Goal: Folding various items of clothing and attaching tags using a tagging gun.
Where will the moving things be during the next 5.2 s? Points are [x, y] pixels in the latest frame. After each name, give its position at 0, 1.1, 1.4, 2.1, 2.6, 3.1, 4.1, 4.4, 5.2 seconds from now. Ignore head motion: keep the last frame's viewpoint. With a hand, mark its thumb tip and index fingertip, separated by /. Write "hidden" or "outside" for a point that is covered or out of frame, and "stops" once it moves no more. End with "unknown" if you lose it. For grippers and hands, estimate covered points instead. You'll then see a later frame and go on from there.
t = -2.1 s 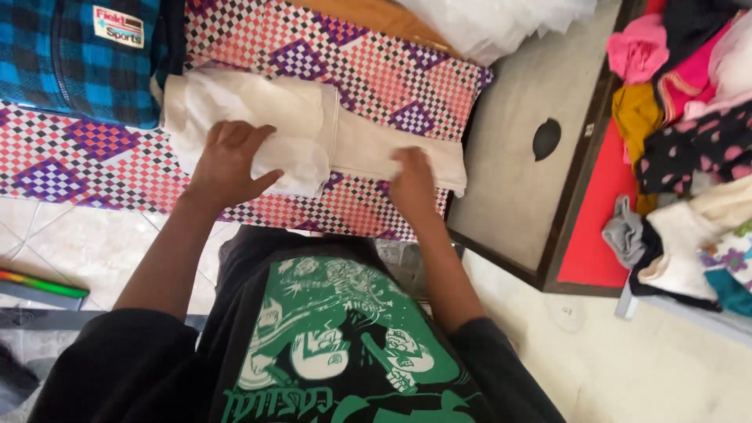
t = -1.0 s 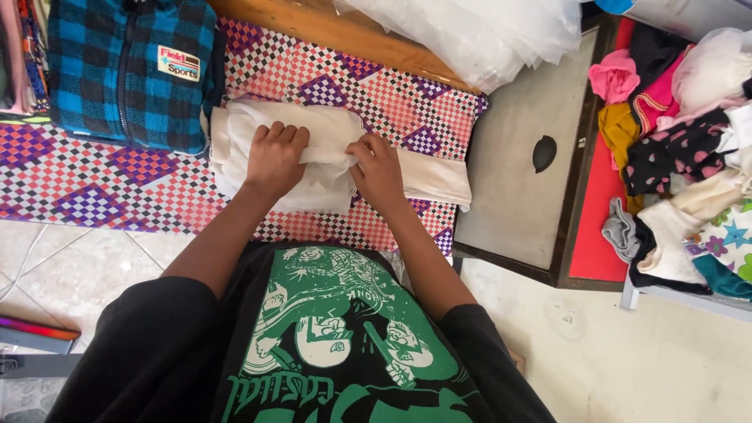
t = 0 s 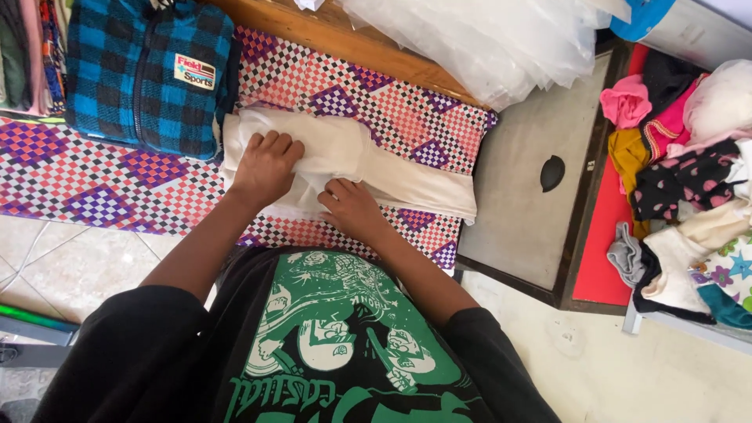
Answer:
left hand: [288, 167]/[295, 155] [294, 177]/[301, 163] [275, 183]/[287, 168] [296, 178]/[293, 173] [300, 189]/[293, 176] [295, 185]/[290, 177] [316, 191]/[319, 143] [319, 189]/[311, 158] [304, 222]/[291, 149]
right hand: [321, 217]/[320, 198] [308, 210]/[307, 181] [327, 204]/[341, 186] [318, 181]/[345, 180] [323, 195]/[343, 189] [340, 179]/[342, 193] [432, 200]/[431, 206] [395, 185]/[394, 184] [291, 200]/[295, 194]

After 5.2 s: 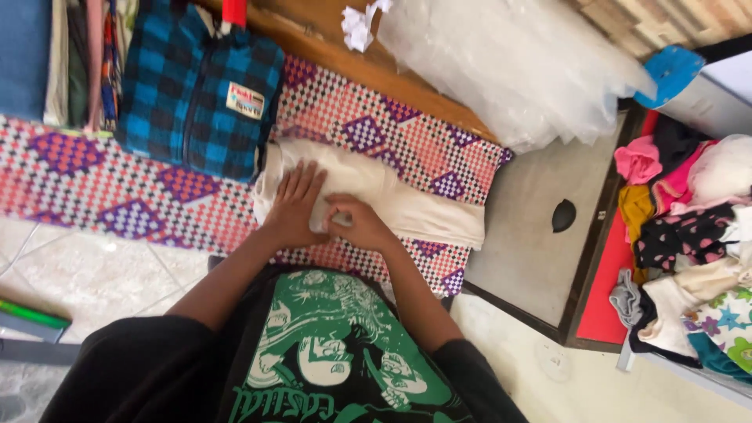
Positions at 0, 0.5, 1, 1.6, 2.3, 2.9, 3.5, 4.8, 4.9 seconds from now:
crumpled white label paper: [358, 26] [358, 26] [362, 10] [357, 32] [361, 28] [354, 36] stops
left hand: [329, 241]/[324, 172] [326, 218]/[325, 169] [341, 50]/outside [331, 31]/[350, 11] [346, 21]/[356, 8] [345, 23]/[357, 11] [345, 24]/[352, 12] [377, 211]/[377, 203] [393, 214]/[392, 205]
right hand: [323, 223]/[326, 217] [357, 44]/[356, 40] [358, 27]/[353, 23] [354, 30]/[352, 28] [358, 28]/[360, 26] [353, 31]/[361, 14] [360, 30]/[361, 18] [461, 222]/[477, 216] [440, 217]/[443, 210]

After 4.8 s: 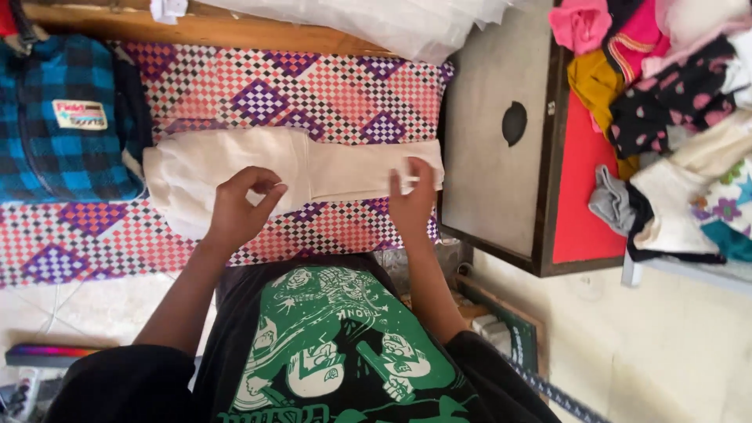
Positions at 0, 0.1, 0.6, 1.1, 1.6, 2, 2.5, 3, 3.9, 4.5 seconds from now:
crumpled white label paper: [168, 9] [168, 9] [168, 9] outside outside outside outside outside outside [145, 1]
left hand: [285, 189]/[280, 181] [294, 189]/[287, 180] [212, 151]/[203, 136] [161, 23]/outside outside outside outside [163, 5]/outside outside outside
right hand: [391, 173]/[404, 161] [350, 176]/[350, 167] [222, 141]/[221, 138] outside outside outside outside outside [150, 4]/[147, 4] [152, 20]/[160, 23]

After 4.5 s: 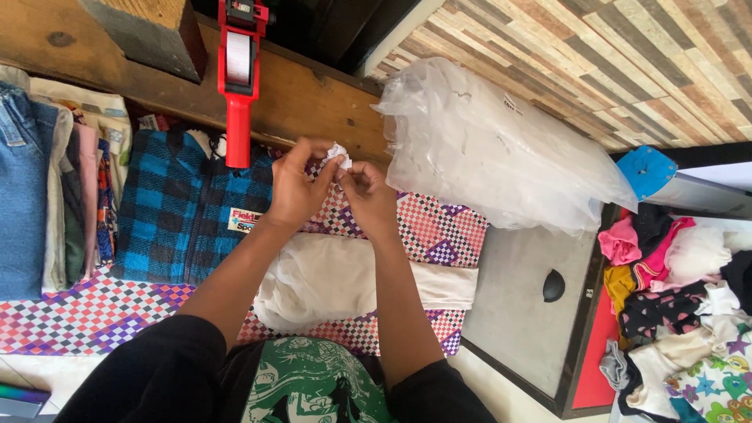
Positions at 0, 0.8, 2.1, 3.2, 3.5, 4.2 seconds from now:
white skirted leggings: [355, 280] [355, 280] [355, 280] [355, 280] [348, 265] [359, 270]
crumpled white label paper: [337, 157] [339, 146] [342, 137] [352, 140] stops
left hand: [341, 156]/[328, 143] [339, 149]/[335, 142] [344, 138]/[349, 141] [371, 303]/[371, 267] [367, 303]/[379, 270] [362, 268]/[377, 254]
right hand: [341, 175]/[341, 175] [345, 159]/[348, 140] [347, 151]/[352, 129] [445, 291]/[468, 289] [467, 292]/[473, 298] [404, 336]/[406, 316]

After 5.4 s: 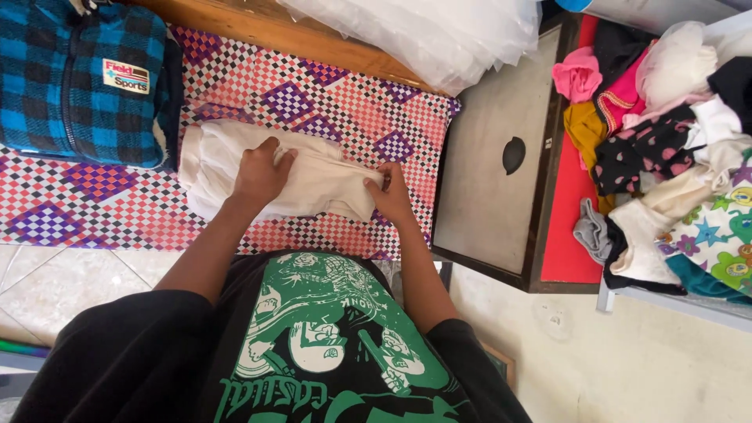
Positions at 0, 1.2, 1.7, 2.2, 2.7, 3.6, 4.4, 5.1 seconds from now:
white skirted leggings: [286, 174] [299, 174] [284, 176] [279, 175] [284, 176] [338, 183] stops
left hand: [291, 155]/[278, 149] [261, 140]/[260, 141] [263, 163]/[242, 136] [266, 170]/[237, 158] [273, 143]/[263, 153] [325, 199]/[322, 161] [324, 198]/[316, 163] [323, 199]/[314, 164]
right hand: [364, 178]/[379, 170] [269, 198]/[277, 178] [302, 161]/[315, 129] [271, 187]/[273, 152] [279, 230]/[293, 157] [339, 217]/[362, 195] [350, 189]/[365, 179] [364, 184]/[358, 199]

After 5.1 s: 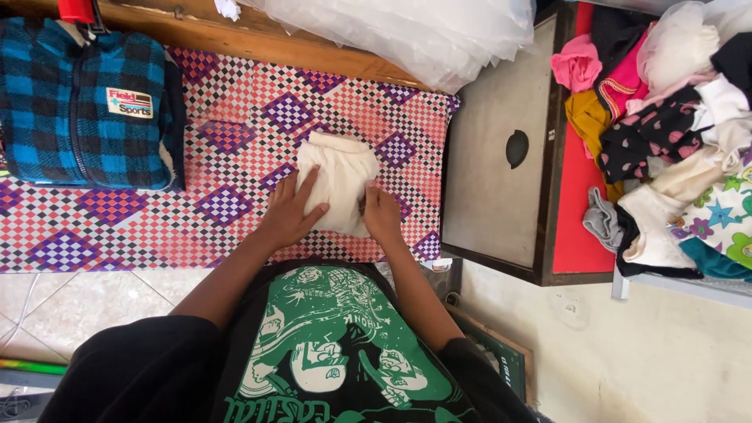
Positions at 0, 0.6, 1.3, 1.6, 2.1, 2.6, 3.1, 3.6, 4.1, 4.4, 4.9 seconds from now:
white skirted leggings: [337, 182] [339, 179] [254, 164] [203, 161] [210, 162] stops
red tagging gun: [75, 11] [75, 11] [75, 11] [75, 11] outside [177, 123] [292, 189] [306, 199] [263, 190] [290, 207] [340, 165]
left hand: [327, 204]/[316, 169] [327, 200]/[317, 166] [244, 177]/[220, 157] [188, 155]/[166, 113] outside [154, 162]/[167, 109] [239, 199]/[208, 151] [246, 204]/[219, 154] [245, 204]/[212, 150] [245, 206]/[214, 153] [246, 204]/[221, 155]
right hand: [367, 185]/[362, 200] [363, 179]/[364, 184] [276, 170]/[277, 168] [247, 137]/[265, 138] outside/[87, 12] [203, 221]/[213, 173] [277, 242]/[289, 222] [292, 245]/[308, 231] [268, 237]/[289, 240] [284, 246]/[308, 253] [319, 202]/[333, 199]

